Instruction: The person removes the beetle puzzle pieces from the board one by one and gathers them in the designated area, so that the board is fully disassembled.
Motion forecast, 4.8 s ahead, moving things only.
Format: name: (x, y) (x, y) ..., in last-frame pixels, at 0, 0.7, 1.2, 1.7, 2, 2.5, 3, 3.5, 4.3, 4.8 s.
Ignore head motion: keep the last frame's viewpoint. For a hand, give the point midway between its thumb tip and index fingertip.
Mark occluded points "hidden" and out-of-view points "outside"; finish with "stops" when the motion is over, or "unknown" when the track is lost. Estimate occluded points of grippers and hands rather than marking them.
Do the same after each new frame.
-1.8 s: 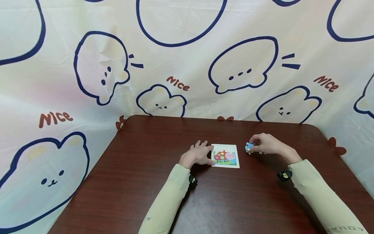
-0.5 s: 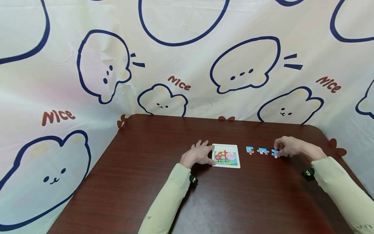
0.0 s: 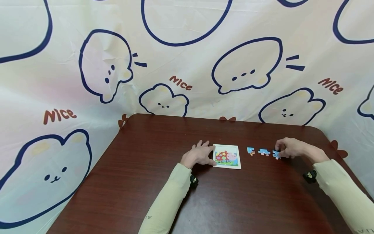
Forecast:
right hand: (273, 154) (251, 144) (237, 142) (228, 143) (225, 143) (220, 146) (217, 153) stops

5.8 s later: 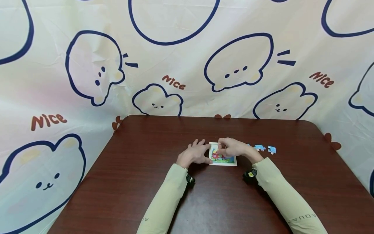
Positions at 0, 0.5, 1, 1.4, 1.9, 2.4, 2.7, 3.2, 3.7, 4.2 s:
red and yellow spotted edge puzzle piece: (217, 153) (217, 150) (225, 147) (236, 149) (246, 155) (249, 157) stops
right hand: (215, 152) (216, 149) (224, 146) (233, 147) (244, 151) (247, 154) (247, 155) (245, 154) (234, 146) (227, 146)

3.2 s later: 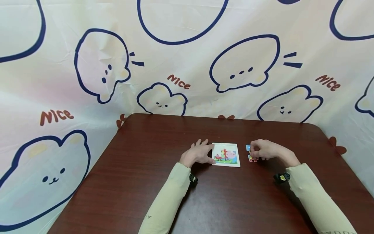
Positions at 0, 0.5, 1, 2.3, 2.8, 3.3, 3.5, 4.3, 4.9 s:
right hand: (248, 155) (237, 147) (230, 147) (223, 154) stops

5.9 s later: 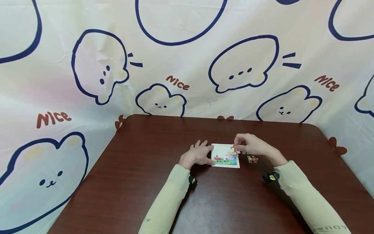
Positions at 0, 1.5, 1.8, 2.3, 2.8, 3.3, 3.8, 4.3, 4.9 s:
red, yellow and pink center puzzle piece: (236, 150) (263, 158) (265, 160) stops
right hand: (231, 148) (259, 155) (261, 156) (263, 157) (261, 158) (248, 152) (233, 149) (230, 154) (230, 156)

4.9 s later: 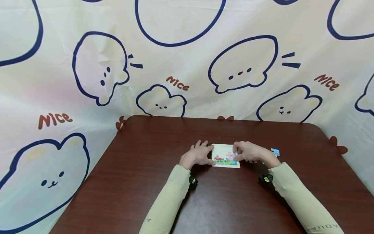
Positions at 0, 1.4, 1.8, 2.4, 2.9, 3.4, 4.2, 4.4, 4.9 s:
pink beetle face puzzle piece: (231, 155) (232, 156) (232, 155) (234, 152) (247, 151) (259, 153) (274, 157) (277, 160) (278, 163)
right hand: (230, 156) (228, 157) (228, 157) (231, 154) (244, 151) (256, 152) (270, 157) (272, 159) (274, 162)

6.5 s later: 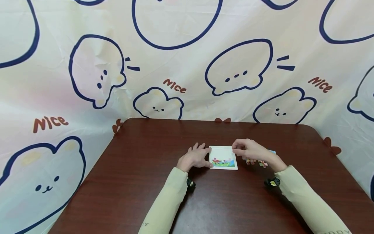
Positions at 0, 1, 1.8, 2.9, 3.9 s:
right hand: (229, 151) (213, 158) (211, 162) (211, 161) (214, 156)

